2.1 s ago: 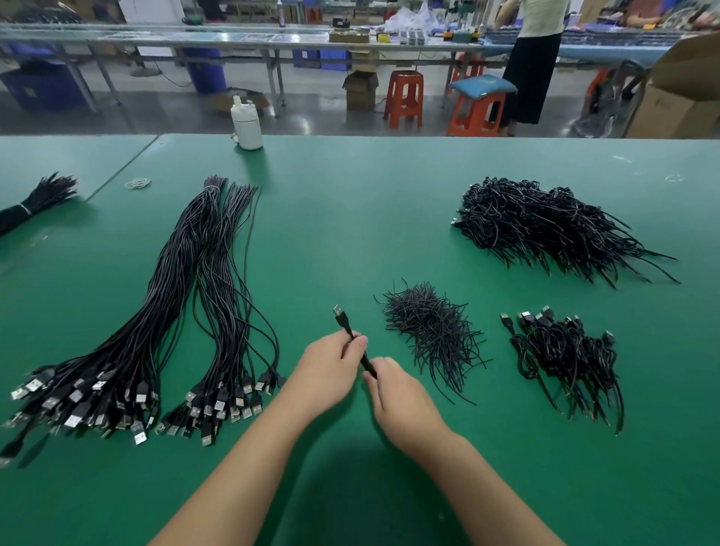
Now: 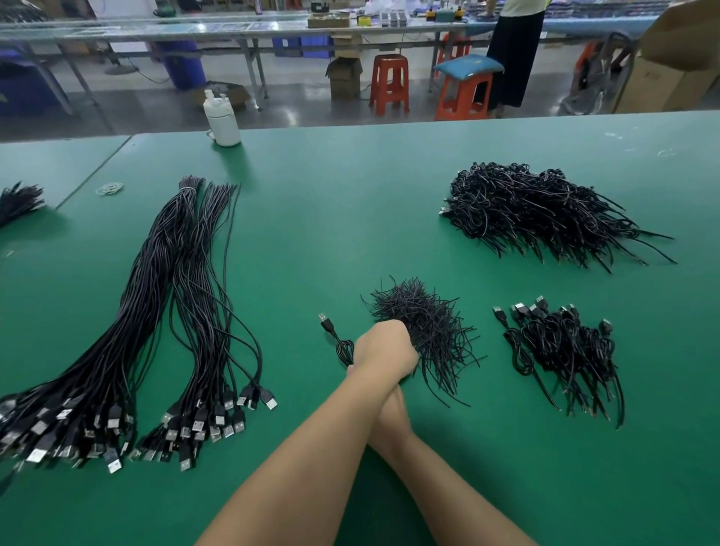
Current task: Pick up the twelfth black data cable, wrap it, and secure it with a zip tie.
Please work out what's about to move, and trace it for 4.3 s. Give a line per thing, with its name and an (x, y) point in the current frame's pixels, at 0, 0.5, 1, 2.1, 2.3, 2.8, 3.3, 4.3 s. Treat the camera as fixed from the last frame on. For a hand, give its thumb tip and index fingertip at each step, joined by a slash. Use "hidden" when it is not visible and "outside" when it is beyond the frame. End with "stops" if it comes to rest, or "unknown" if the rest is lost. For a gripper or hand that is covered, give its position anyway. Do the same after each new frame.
black USB data cable: (345, 352) (333, 335) (320, 317) (354, 350) (356, 348) (332, 324) (343, 372) (334, 386)
thin black twist tie: hidden hidden (389, 310) (366, 349) (367, 349) (356, 357) (346, 365) hidden
left hand: (396, 348)/(397, 353) (386, 351)/(398, 348) (381, 307)/(392, 305) (344, 368)/(352, 352) (344, 372)/(353, 353) (341, 366)/(356, 364) (333, 361)/(343, 367) (315, 382)/(321, 386)

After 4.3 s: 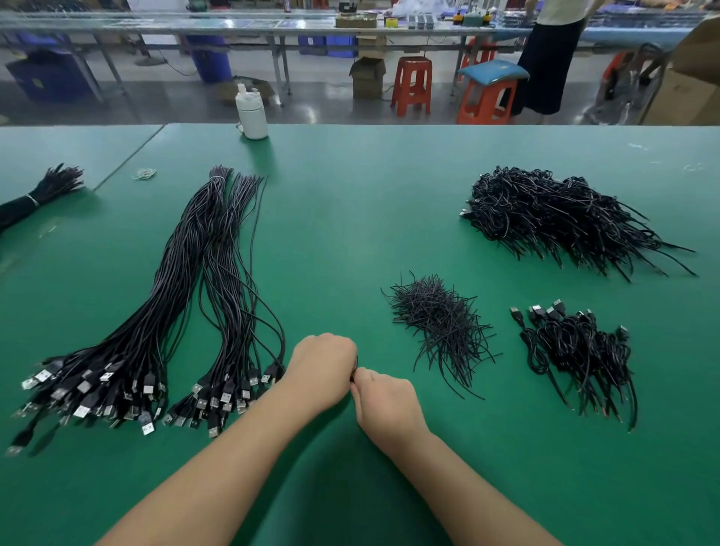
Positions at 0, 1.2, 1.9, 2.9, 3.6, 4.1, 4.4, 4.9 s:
black USB data cable: (354, 370) (354, 380) (373, 338) (394, 345) (397, 349) (407, 333) (400, 338) (405, 346)
thin black twist tie: hidden (347, 369) (366, 335) (381, 326) (392, 328) (399, 328) (394, 334) (399, 341)
left hand: (337, 365)/(342, 369) (345, 378)/(341, 375) (361, 337)/(357, 339) (372, 333)/(368, 334) (357, 346)/(378, 342) (385, 326)/(386, 340) (392, 339)/(390, 342) (374, 342)/(381, 341)
right hand: (354, 393)/(364, 397) (361, 374)/(353, 360) (372, 331)/(381, 319) (382, 315)/(376, 323) (387, 326)/(386, 355) (405, 321)/(401, 335) (395, 328)/(392, 334) (393, 331)/(401, 357)

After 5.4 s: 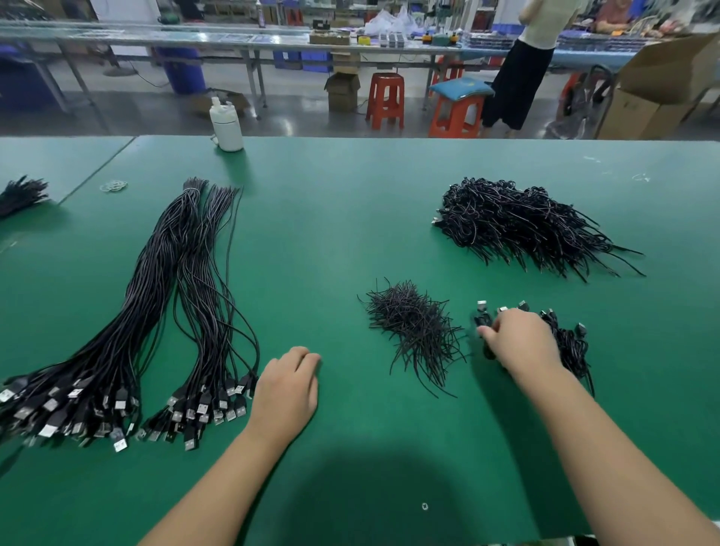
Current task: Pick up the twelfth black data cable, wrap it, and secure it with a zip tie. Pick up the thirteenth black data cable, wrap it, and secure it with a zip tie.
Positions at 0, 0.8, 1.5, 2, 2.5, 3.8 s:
black USB data cable: (487, 332) (507, 343) hidden hidden hidden hidden
black USB data cable: hidden hidden (230, 317) (231, 317) (287, 342) (313, 359)
left hand: (308, 378)/(315, 365) (300, 382)/(307, 367) (249, 374)/(238, 375) (250, 372)/(240, 375) (342, 407)/(329, 408) (268, 270)/(297, 283)
right hand: (480, 326)/(500, 345) (386, 346)/(386, 352) (362, 376)/(358, 369) (362, 378)/(358, 372) (343, 396)/(331, 357) (346, 359)/(349, 385)

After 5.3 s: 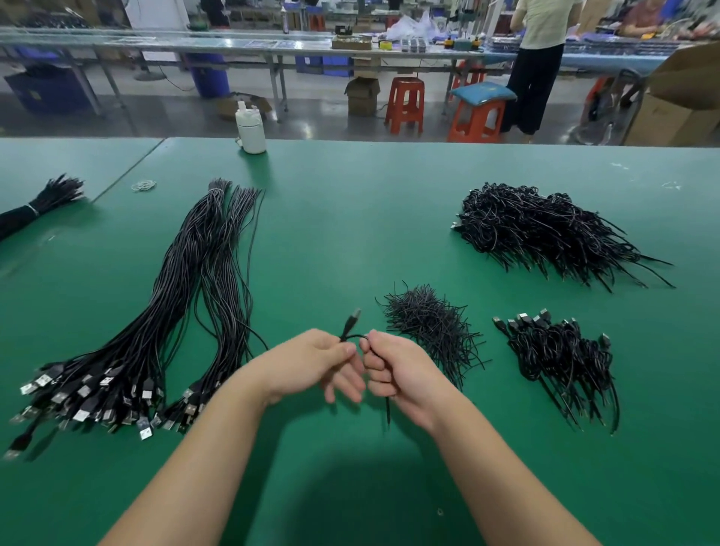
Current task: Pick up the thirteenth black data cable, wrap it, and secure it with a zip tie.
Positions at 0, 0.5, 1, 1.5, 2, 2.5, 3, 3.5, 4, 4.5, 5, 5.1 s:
black USB data cable: (360, 343) (347, 348) (367, 360) (367, 357) (380, 365) (445, 359) (444, 363) (429, 370) (427, 369) (426, 367) (423, 373) (422, 373)
thin black twist tie: hidden hidden hidden hidden hidden (420, 373) (416, 389) (413, 382) (418, 371) hidden hidden hidden
left hand: (355, 344)/(361, 373) (347, 305)/(365, 323) (370, 338)/(386, 364) (377, 349)/(368, 358) (391, 365)/(386, 369) (407, 369)/(412, 360) (410, 380)/(401, 376) (406, 377)/(403, 380) (417, 374)/(427, 374) (413, 381)/(414, 382) (422, 367)/(423, 371) (420, 362)/(423, 368)
right hand: (366, 334)/(364, 352) (343, 372)/(338, 373) (358, 377)/(358, 345) (369, 368)/(369, 374) (382, 385)/(382, 405) (444, 370)/(441, 392) (442, 378)/(445, 401) (433, 383)/(441, 402) (429, 380)/(424, 390) (426, 376)/(420, 380) (421, 379)/(415, 392) (423, 375)/(415, 389)

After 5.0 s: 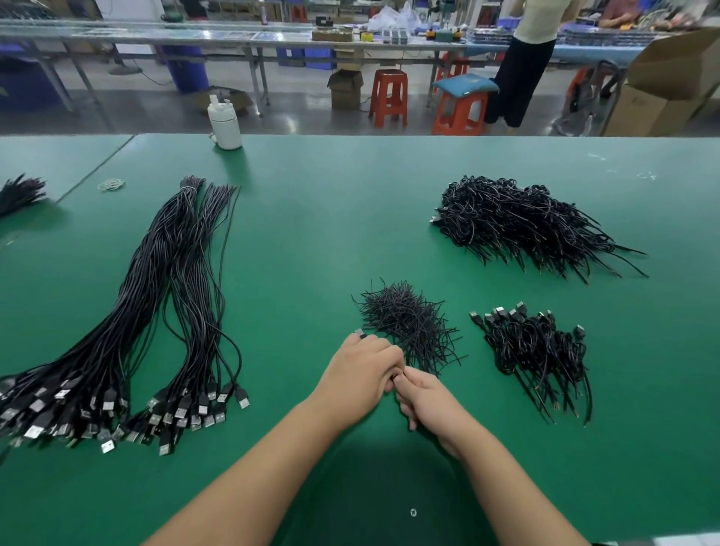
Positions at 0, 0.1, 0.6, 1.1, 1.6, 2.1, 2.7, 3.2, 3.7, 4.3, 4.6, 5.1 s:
black USB data cable: (396, 373) (396, 372) (377, 371) (352, 381) (353, 395) (359, 373) (376, 360) (368, 347) (378, 359) (372, 359) (379, 375) (376, 354)
thin black twist tie: hidden hidden (382, 360) (359, 372) (360, 382) (354, 362) (368, 350) (357, 342) (361, 347) (366, 353) stops
left hand: (395, 367)/(396, 370) (393, 362)/(396, 367) (377, 359)/(379, 363) (367, 345)/(363, 373) (354, 383)/(355, 387) (354, 364)/(355, 370) (362, 346)/(360, 352) (352, 341)/(357, 346) (357, 354)/(360, 356) (360, 353)/(359, 355) (357, 356)/(363, 361) (368, 351)/(368, 356)
right hand: (396, 378)/(389, 392) (397, 374)/(389, 389) (378, 376)/(385, 384) (362, 387)/(365, 386) (359, 393)/(368, 396) (373, 370)/(363, 350) (372, 340)/(366, 341) (368, 352)/(359, 338) (375, 339)/(381, 329) (368, 344)/(369, 371) (369, 353)/(370, 383) (374, 348)/(374, 348)

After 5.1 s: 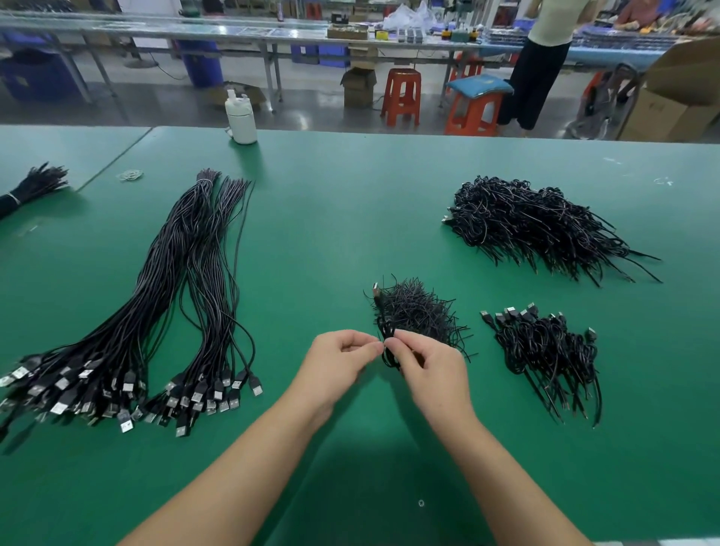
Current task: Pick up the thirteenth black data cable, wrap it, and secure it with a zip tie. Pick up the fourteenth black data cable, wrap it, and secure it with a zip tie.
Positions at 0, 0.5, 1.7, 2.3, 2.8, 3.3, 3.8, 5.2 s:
black USB data cable: (389, 347) (389, 361) (549, 353) hidden hidden hidden hidden hidden
black USB data cable: hidden hidden hidden hidden hidden (228, 314) (299, 316) (330, 312)
left hand: (382, 344)/(381, 348) (360, 351)/(375, 347) (299, 370)/(306, 357) (301, 369)/(307, 359) (278, 359)/(260, 340) (251, 364)/(266, 349) (348, 353)/(352, 352) (340, 308)/(357, 293)
right hand: (387, 341)/(387, 341) (383, 343)/(377, 361) (550, 337)/(568, 354) (357, 357)/(361, 338) (361, 376)/(358, 366) (362, 376)/(358, 366) (362, 374)/(355, 351) (350, 318)/(317, 331)

